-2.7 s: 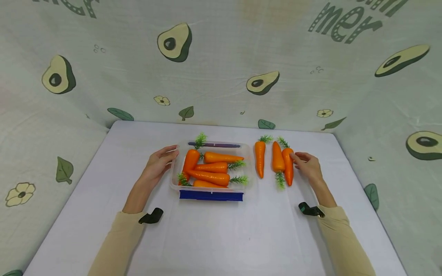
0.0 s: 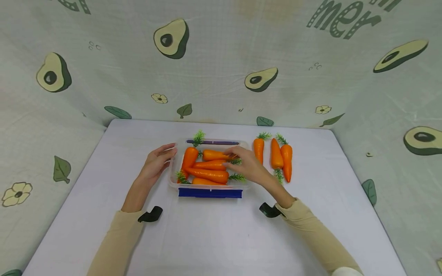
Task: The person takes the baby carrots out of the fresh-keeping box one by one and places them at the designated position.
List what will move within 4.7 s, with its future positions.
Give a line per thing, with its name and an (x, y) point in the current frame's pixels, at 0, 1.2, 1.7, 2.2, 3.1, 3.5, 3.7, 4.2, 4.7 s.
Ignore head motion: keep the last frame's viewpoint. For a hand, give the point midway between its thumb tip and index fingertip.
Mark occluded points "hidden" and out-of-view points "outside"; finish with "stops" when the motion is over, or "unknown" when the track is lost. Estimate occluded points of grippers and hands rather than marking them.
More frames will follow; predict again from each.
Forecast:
orange toy carrot with green leaves: (210, 176) (210, 176) (210, 176) (209, 175) (209, 175) (209, 175) (210, 172) (219, 151) (239, 138)
right hand: (224, 161) (216, 179) (216, 178) (216, 176) (214, 180) (213, 178) (215, 175) (226, 159) (246, 146)

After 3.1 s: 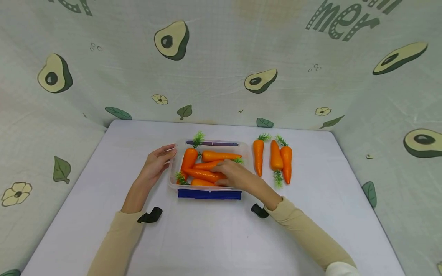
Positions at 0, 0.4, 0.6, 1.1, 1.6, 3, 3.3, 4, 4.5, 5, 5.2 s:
orange toy carrot with green leaves: (209, 176) (208, 175) (210, 173) (219, 152) (238, 138) (283, 137) (291, 142) (299, 151) (299, 156) stops
right hand: (213, 181) (213, 178) (214, 176) (226, 160) (245, 147) (289, 145) (297, 149) (308, 156) (306, 161) stops

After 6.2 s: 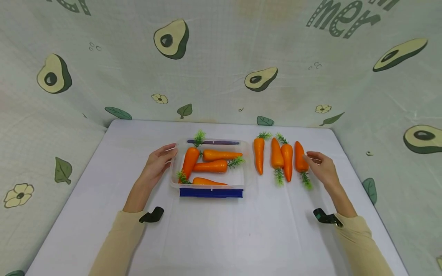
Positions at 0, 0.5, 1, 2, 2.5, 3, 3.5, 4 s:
right hand: (310, 155) (296, 147) (278, 145) (243, 149) (228, 156) (218, 163) (215, 168) (216, 168)

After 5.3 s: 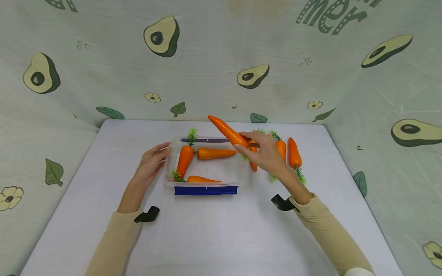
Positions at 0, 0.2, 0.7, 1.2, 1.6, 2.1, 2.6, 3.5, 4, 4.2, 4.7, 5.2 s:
orange toy carrot with green leaves: (229, 133) (240, 128) (267, 126) (288, 133) (301, 138) (308, 148) (305, 153) (309, 154) stops
right hand: (239, 142) (249, 137) (275, 137) (296, 141) (310, 146) (318, 154) (315, 158) (321, 161) (323, 159) (322, 156) (308, 149) (289, 145)

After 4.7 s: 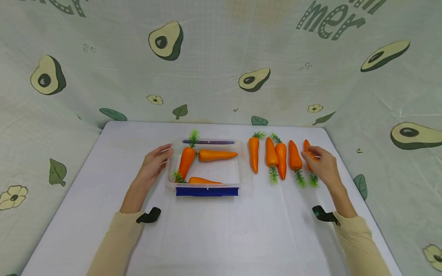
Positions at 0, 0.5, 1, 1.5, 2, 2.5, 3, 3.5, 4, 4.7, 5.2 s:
orange toy carrot with green leaves: (203, 181) (203, 181) (203, 181) (203, 181) (203, 181) (203, 181) (203, 181) (206, 179) (212, 169) (227, 154) (253, 156)
right hand: (308, 151) (290, 147) (266, 145) (239, 150) (217, 161) (203, 174) (203, 183) (205, 180) (209, 168) (227, 149) (254, 151)

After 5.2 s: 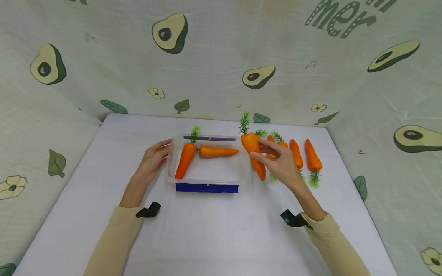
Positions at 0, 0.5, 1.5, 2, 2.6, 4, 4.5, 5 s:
orange toy carrot with green leaves: (255, 155) (267, 165) (272, 187) (272, 188) (271, 193) stops
right hand: (257, 149) (270, 161) (273, 180) (273, 180) (270, 166) (220, 150) (213, 153) (214, 156)

